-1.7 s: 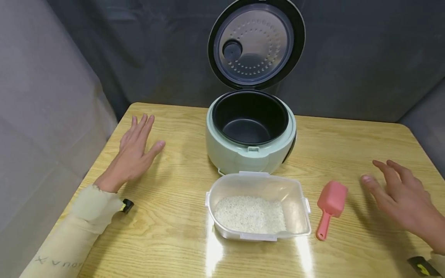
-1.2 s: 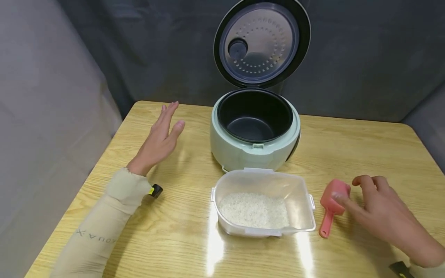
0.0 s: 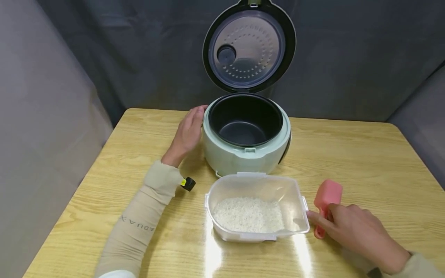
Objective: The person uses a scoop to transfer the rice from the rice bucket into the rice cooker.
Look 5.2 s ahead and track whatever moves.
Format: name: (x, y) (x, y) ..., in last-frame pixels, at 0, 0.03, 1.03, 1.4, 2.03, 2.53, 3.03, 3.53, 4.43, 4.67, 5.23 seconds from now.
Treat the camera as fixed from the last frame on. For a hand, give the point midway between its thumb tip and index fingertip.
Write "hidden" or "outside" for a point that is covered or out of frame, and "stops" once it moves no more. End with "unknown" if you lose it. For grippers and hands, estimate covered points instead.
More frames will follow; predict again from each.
pink plastic scoop: (327, 200) (327, 200) (324, 198) (329, 195) (338, 169) (326, 166) (313, 171) (297, 178) (269, 195) (263, 199) (258, 204)
left hand: (212, 109) (213, 109) (211, 117) stops
right hand: (326, 219) (325, 219) (323, 220) (331, 219) (353, 192) (347, 182) (345, 183) (330, 186) (297, 197) (294, 202) (279, 206)

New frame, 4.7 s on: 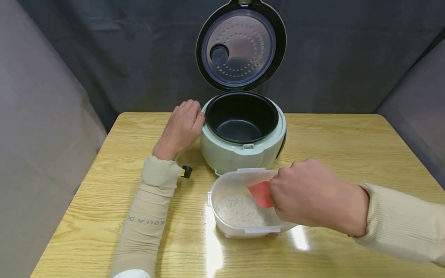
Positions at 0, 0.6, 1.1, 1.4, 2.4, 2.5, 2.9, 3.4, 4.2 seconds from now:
pink plastic scoop: (264, 194) (258, 199) (253, 202) (251, 203) (246, 207) (245, 207) (244, 207) (241, 209) (236, 209)
right hand: (293, 195) (279, 199) (271, 202) (269, 203) (263, 208) (262, 209) stops

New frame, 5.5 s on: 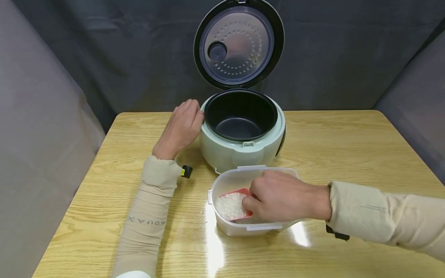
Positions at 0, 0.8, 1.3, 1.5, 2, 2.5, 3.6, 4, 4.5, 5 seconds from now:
pink plastic scoop: (236, 205) (237, 201) (238, 200) (239, 200) (241, 198) (247, 198) (262, 181) (265, 168) (263, 146) (261, 127)
right hand: (263, 202) (260, 202) (265, 200) (266, 198) (271, 196) (280, 197) (295, 183) (292, 174) (290, 153) (284, 136)

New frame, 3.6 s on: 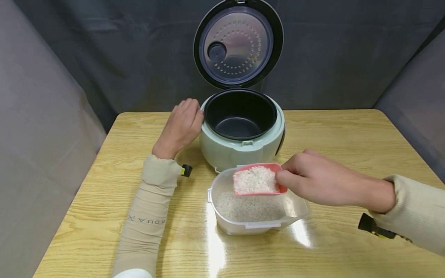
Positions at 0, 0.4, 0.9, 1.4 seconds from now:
pink plastic scoop: (261, 180) (264, 167) (263, 146) (260, 126)
right hand: (294, 182) (291, 173) (289, 152) (284, 135)

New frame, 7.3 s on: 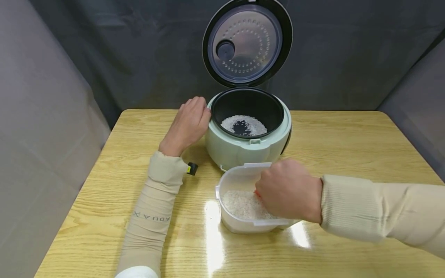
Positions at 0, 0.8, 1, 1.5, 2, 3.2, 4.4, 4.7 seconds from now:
pink plastic scoop: (257, 195) (257, 198) (257, 201) (255, 202) (253, 203) (244, 203) (244, 199) (247, 197)
right hand: (272, 191) (277, 199) (275, 201) (273, 202) (272, 203) (267, 200) (269, 196) (274, 196)

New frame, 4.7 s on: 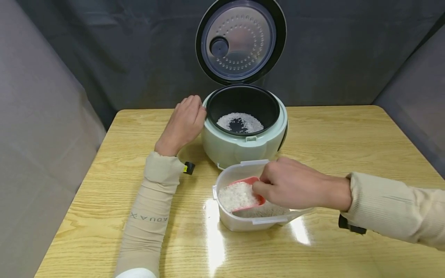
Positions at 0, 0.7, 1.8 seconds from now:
pink plastic scoop: (244, 195) (254, 189) (269, 152)
right hand: (270, 193) (283, 188) (298, 160)

